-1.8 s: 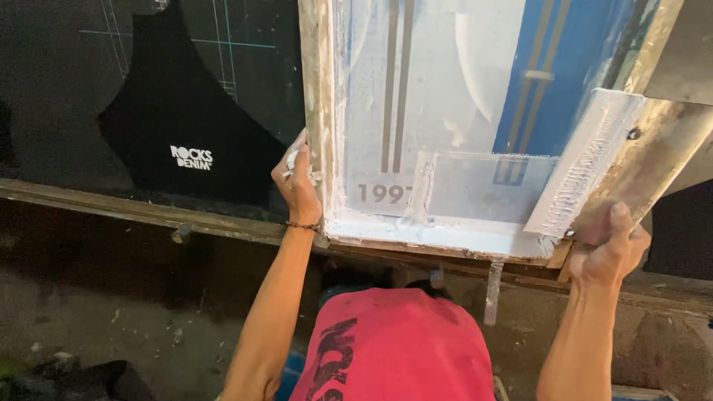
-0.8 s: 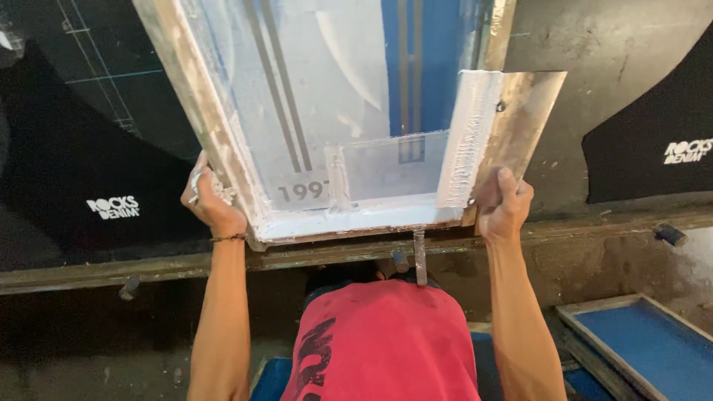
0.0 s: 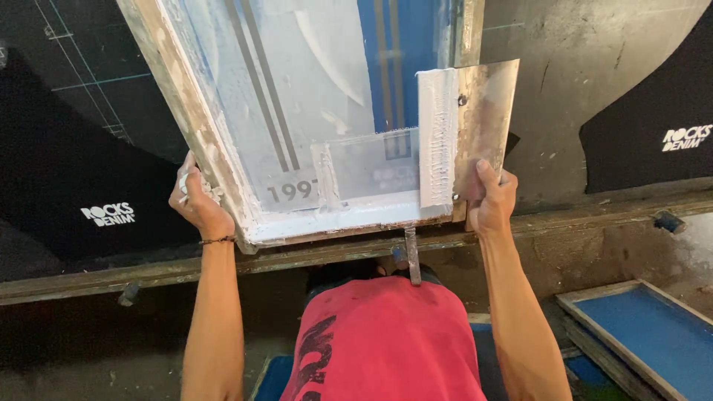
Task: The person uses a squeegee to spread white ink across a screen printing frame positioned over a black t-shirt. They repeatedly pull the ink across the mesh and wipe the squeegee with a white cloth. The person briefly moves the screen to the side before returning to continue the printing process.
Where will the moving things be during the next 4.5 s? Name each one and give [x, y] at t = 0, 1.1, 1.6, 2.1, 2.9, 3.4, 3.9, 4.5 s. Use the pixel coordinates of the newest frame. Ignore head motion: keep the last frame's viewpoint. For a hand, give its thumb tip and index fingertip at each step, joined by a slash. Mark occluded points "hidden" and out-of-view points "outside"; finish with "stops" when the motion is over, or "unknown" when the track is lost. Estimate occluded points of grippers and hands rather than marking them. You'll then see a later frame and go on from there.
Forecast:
metal squeegee: [466, 139] [390, 199] [386, 197] [388, 184] [386, 168] [391, 213] [393, 229] [391, 236]
small white cloth: [193, 185] [343, 213] [329, 203] [341, 227] [340, 211] [347, 256] [347, 270] [337, 274]
left hand: [197, 165]/[195, 145] [350, 215]/[348, 195] [342, 207]/[338, 187] [341, 207]/[347, 193] [338, 188]/[345, 177] [349, 238]/[354, 223] [350, 253]/[351, 238] [348, 255]/[344, 238]
right hand: [481, 156]/[480, 187] [424, 206]/[438, 189] [417, 203]/[438, 189] [426, 192]/[431, 181] [425, 170]/[432, 164] [434, 221]/[430, 209] [441, 229]/[432, 216] [443, 241]/[433, 224]

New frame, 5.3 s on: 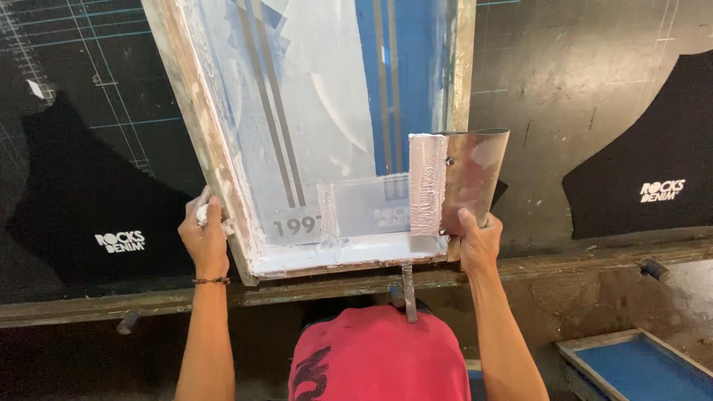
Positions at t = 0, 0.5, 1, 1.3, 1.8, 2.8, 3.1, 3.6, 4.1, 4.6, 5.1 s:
wooden screen printing frame: [323, 106] [326, 106] [331, 114] [339, 112] [339, 111] [347, 86] [347, 90] [345, 111] [338, 129] [336, 122] [339, 111]
metal squeegee: [455, 183] [451, 184] [458, 178] [473, 172] [474, 170] [495, 165] [488, 165] [486, 165] stops
right hand: [455, 207]/[471, 231] [455, 202]/[463, 220] [463, 199]/[470, 212] [475, 203]/[478, 195] [479, 203]/[481, 193] [500, 198]/[494, 197] [494, 197]/[490, 193] [493, 200]/[494, 194] [484, 199]/[485, 194] [485, 199]/[483, 202] [486, 197]/[494, 197]

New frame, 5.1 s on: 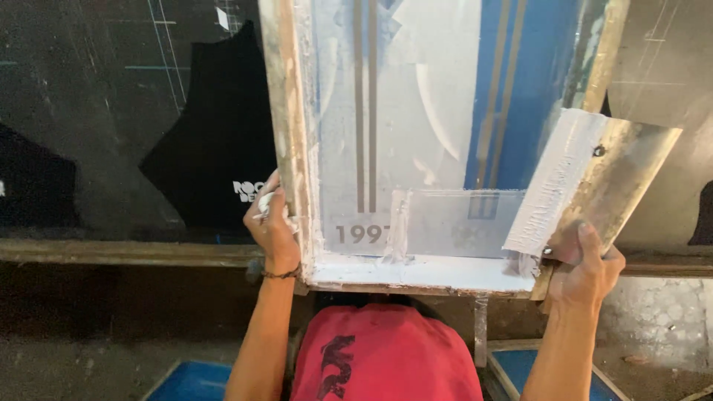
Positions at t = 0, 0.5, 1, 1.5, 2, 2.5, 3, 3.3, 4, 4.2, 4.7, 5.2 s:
wooden screen printing frame: [432, 111] [439, 108] [435, 110] [430, 123] [423, 115] stops
metal squeegee: [585, 189] [582, 187] [582, 185] [597, 185] [591, 187] [591, 185] [579, 187] [572, 187] [572, 176] [576, 176] [556, 179] [548, 180]
right hand: [590, 230]/[592, 232] [590, 227]/[583, 229] [592, 226]/[598, 227] [598, 223]/[589, 225] [596, 212]/[588, 229] [595, 211]/[586, 232] [588, 215]/[583, 238] [583, 213]/[580, 237] [583, 204]/[578, 229] [583, 204]/[575, 233] [571, 207]/[566, 233] [561, 206]/[570, 234]

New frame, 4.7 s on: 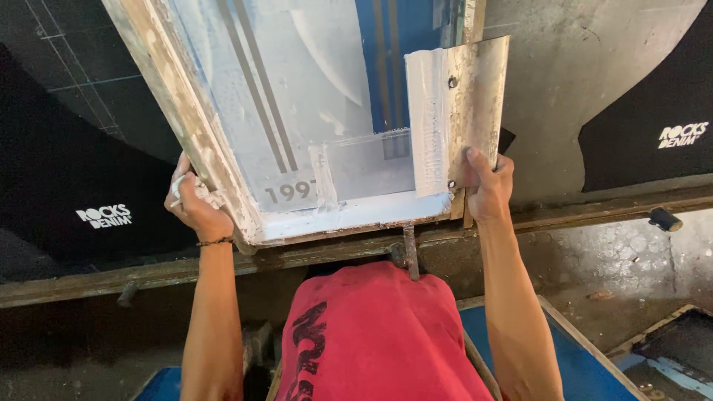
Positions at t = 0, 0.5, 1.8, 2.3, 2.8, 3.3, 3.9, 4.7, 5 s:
metal squeegee: [457, 118] [445, 123] [397, 200] [392, 195] [393, 164] [391, 195] [395, 192] [395, 222] [395, 223]
small white cloth: [189, 190] [191, 190] [350, 216] [342, 203] [344, 200] [351, 237] [351, 235] [358, 264] [357, 265]
left hand: [188, 172]/[183, 149] [186, 173]/[188, 154] [353, 215]/[349, 199] [349, 204]/[342, 189] [340, 183]/[346, 169] [349, 215]/[354, 203] [347, 212]/[356, 199] [356, 240]/[365, 227] [357, 242]/[364, 229]
right hand: [471, 144]/[470, 169] [457, 147]/[468, 171] [419, 204]/[437, 191] [415, 200]/[433, 184] [416, 164]/[439, 151] [428, 191]/[435, 187] [437, 188]/[438, 187] [438, 223]/[436, 223] [450, 220]/[435, 220]

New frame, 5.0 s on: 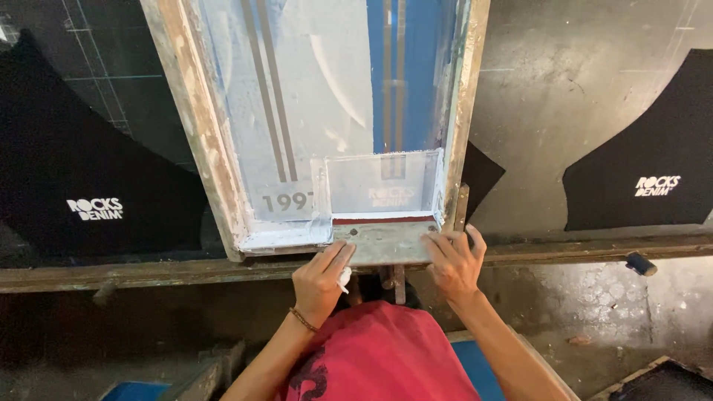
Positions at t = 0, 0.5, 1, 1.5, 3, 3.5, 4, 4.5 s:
wooden screen printing frame: [329, 89] [329, 89] [329, 89] [325, 75] [324, 97] [328, 107] [331, 102] [324, 90]
metal squeegee: [385, 241] [386, 257] [406, 202] [455, 172] [440, 166] [449, 162] [460, 165] [455, 158]
small white cloth: [344, 278] [342, 297] [240, 240] [186, 190] [196, 188] [187, 185] [191, 188] [180, 181]
left hand: [346, 255]/[355, 243] [341, 273]/[353, 260] [258, 213]/[250, 221] [191, 177]/[199, 178] [199, 165]/[206, 163] [193, 170]/[195, 177] [200, 171]/[208, 162] [186, 163]/[189, 149]
right hand: [439, 242]/[424, 241] [419, 268]/[423, 257] [435, 218]/[440, 223] [451, 196]/[456, 209] [448, 190]/[455, 206] [457, 191]/[461, 206] [464, 187]/[469, 204] [463, 187]/[461, 209]

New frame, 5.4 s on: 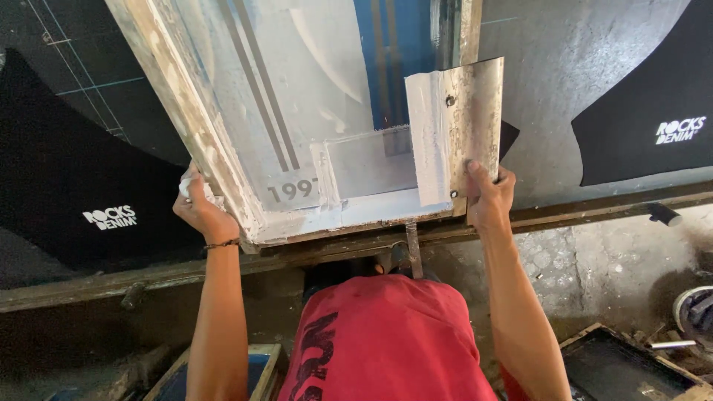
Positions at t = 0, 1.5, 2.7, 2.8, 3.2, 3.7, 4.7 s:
metal squeegee: [455, 134] [374, 146] [358, 203] [359, 203] [364, 201] [386, 165] [394, 215]
small white cloth: [194, 188] [299, 164] [299, 212] [297, 213] [302, 208] [320, 179] [345, 253]
left hand: [197, 168]/[196, 155] [323, 163]/[312, 134] [306, 212]/[306, 200] [305, 211]/[306, 199] [314, 206]/[311, 196] [335, 181]/[331, 159] [338, 234]/[350, 222]
right hand: [472, 158]/[473, 181] [408, 153]/[427, 141] [392, 202]/[403, 189] [392, 204]/[403, 191] [394, 198]/[410, 191] [416, 166]/[444, 155] [444, 212]/[435, 209]

